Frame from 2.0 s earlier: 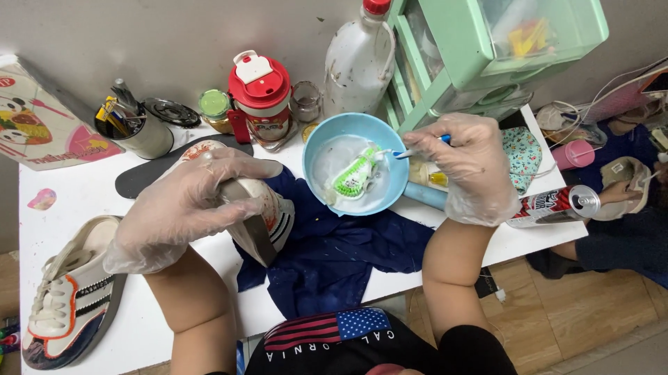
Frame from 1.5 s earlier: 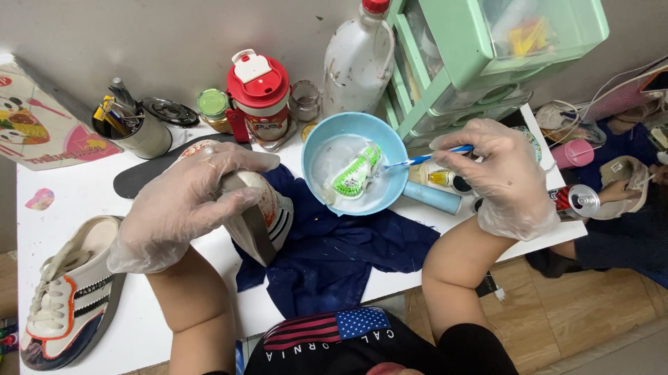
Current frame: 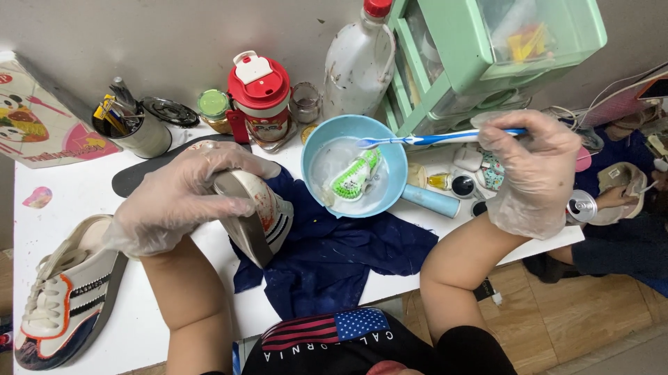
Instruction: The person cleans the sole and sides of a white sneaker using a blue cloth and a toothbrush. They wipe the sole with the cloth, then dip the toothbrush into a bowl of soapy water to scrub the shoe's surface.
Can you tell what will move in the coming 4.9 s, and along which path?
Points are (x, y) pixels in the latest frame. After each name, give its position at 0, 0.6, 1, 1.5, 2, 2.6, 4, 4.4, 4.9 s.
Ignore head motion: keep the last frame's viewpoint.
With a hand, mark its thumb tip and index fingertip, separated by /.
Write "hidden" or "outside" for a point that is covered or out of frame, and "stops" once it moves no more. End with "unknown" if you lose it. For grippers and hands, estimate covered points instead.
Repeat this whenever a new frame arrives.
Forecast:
white sneaker with black stripes and orange-stained toe: (257, 214) (247, 214) (239, 222) (234, 229) (237, 227) (233, 226) (223, 225) (213, 226) (210, 227)
blue and white toothbrush: (433, 139) (343, 172) (315, 175) (298, 180) (299, 181) (288, 192) (270, 209) stops
left hand: (253, 208)/(271, 177) (230, 184)/(265, 167) (243, 189)/(273, 176) (238, 195)/(268, 185) (239, 195)/(264, 188) (245, 195)/(268, 194) (212, 153)/(247, 165) (182, 155)/(235, 167) (183, 149)/(237, 170)
right hand: (476, 126)/(488, 124) (401, 152)/(399, 132) (364, 139)/(358, 128) (336, 146)/(331, 136) (337, 147)/(331, 138) (325, 159)/(320, 149) (314, 187)/(306, 184) (311, 197)/(301, 188) (308, 189)/(304, 183)

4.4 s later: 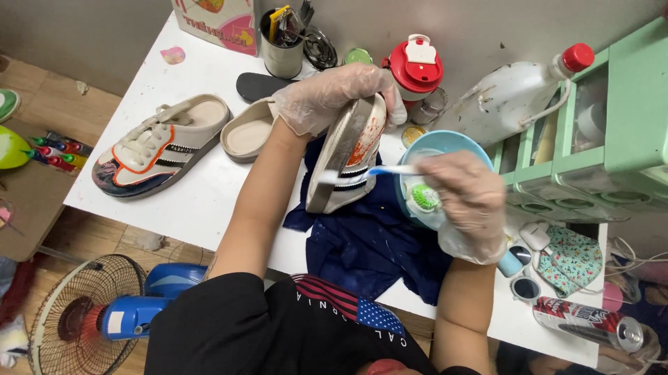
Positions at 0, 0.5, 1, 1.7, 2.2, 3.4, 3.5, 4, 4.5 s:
blue and white toothbrush: (378, 171) (377, 169) (376, 173) (363, 193) (359, 194) (377, 171) (359, 187) (352, 194) (372, 190)
left hand: (383, 79)/(391, 116) (385, 74)/(389, 120) (385, 71)/(386, 117) (391, 69)/(390, 116) (391, 72)/(390, 117) (392, 70)/(387, 117) (391, 67)/(392, 110) (393, 68)/(389, 112) (395, 78)/(395, 118)
right hand: (420, 179)/(423, 166) (421, 171)/(427, 163) (417, 175)/(421, 169) (381, 193)/(374, 180) (380, 195)/(374, 180) (415, 171)/(419, 165) (394, 193)/(382, 174) (375, 192)/(368, 183) (414, 194)/(412, 181)

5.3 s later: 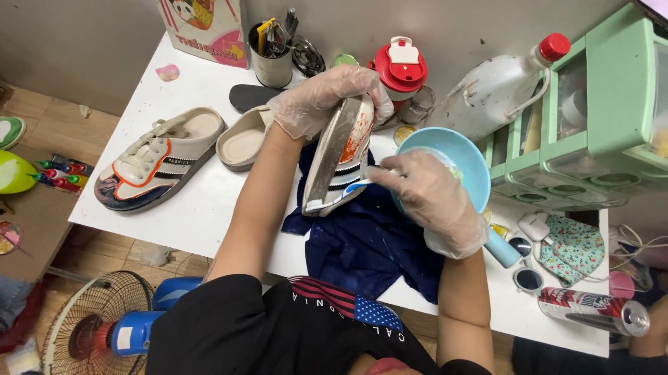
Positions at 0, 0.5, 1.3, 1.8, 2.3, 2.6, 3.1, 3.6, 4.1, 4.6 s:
white sneaker with black stripes and orange-stained toe: (339, 154) (334, 164) (334, 172) (330, 187) (324, 188) (324, 188) (326, 188) (329, 191) (332, 188) (334, 189)
blue and white toothbrush: (357, 185) (413, 155) (389, 163) (394, 161) (392, 166) (380, 168) (389, 163) (387, 166) (376, 175) (360, 185)
left hand: (375, 80)/(381, 115) (391, 87)/(388, 118) (386, 108)/(388, 139) (381, 107)/(388, 137) (397, 118)/(389, 150) (392, 126)/(382, 147) (389, 130)/(390, 144) (371, 153)/(389, 129) (386, 142)/(397, 134) (390, 143)/(402, 138)
right hand: (397, 174)/(368, 169) (434, 163)/(429, 140) (407, 168)/(405, 165) (413, 176)/(406, 158) (410, 183)/(403, 171) (400, 190)/(392, 180) (415, 189)/(402, 177) (412, 190)/(404, 185) (402, 198)/(395, 190) (383, 212)/(377, 208)

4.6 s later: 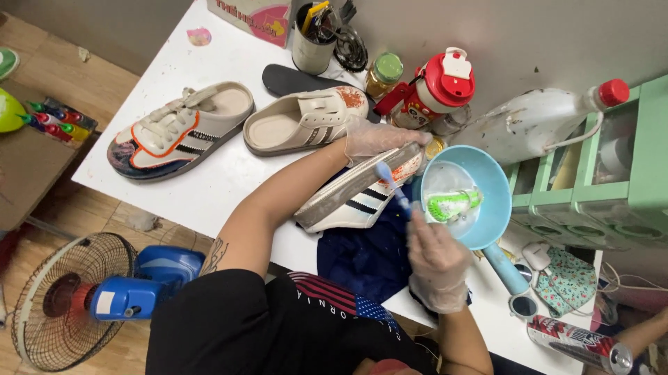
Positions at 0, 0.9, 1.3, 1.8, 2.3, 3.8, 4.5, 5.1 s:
white sneaker with black stripes and orange-stained toe: (357, 191) (360, 186) (363, 187) (362, 188) (362, 188) (373, 187) (343, 188) (340, 194)
blue and white toothbrush: (402, 199) (356, 231) (356, 232) (342, 243) (353, 235) (473, 205) stops
dark blue cloth: (371, 255) (371, 255) (371, 255) (371, 255) (371, 255) (371, 255) (380, 218) (372, 226)
left hand: (424, 155)/(436, 151) (430, 134)/(431, 148) (435, 138)/(435, 152) (438, 144)/(433, 155) (443, 147)/(432, 155) (444, 125)/(424, 169) (437, 132)/(432, 129) (419, 126)/(417, 132)
right hand: (418, 229)/(412, 223) (374, 253)/(376, 247) (375, 255)/(372, 247) (363, 260)/(357, 251) (370, 255)/(368, 248) (476, 292)/(489, 297) (453, 127)/(462, 123) (408, 159)/(408, 156)

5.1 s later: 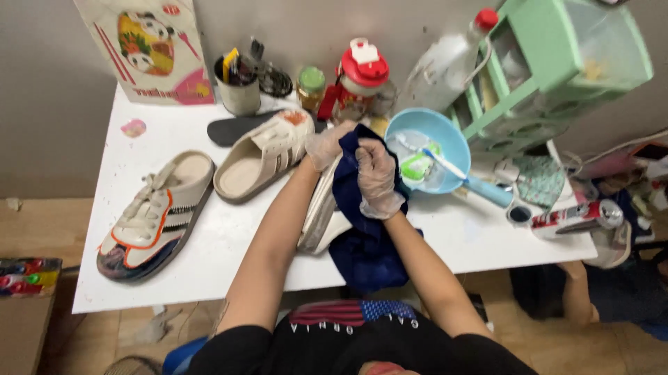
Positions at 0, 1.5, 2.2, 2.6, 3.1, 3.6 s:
white sneaker with black stripes and orange-stained toe: (325, 208) (334, 190) (338, 190) stops
blue and white toothbrush: (433, 157) (433, 157) (479, 144) (492, 143) (432, 155) (475, 131)
dark blue cloth: (365, 219) (390, 235) stops
left hand: (359, 119)/(360, 125) (377, 119)/(375, 133) (381, 117)/(380, 134) (381, 119)/(381, 138) (381, 120)/(380, 136) (375, 117)/(374, 136)
right hand: (364, 148)/(363, 145) (471, 190)/(476, 178) (496, 141)/(498, 129) (493, 139)/(490, 132) (420, 152)/(421, 150) (506, 105)/(498, 106)

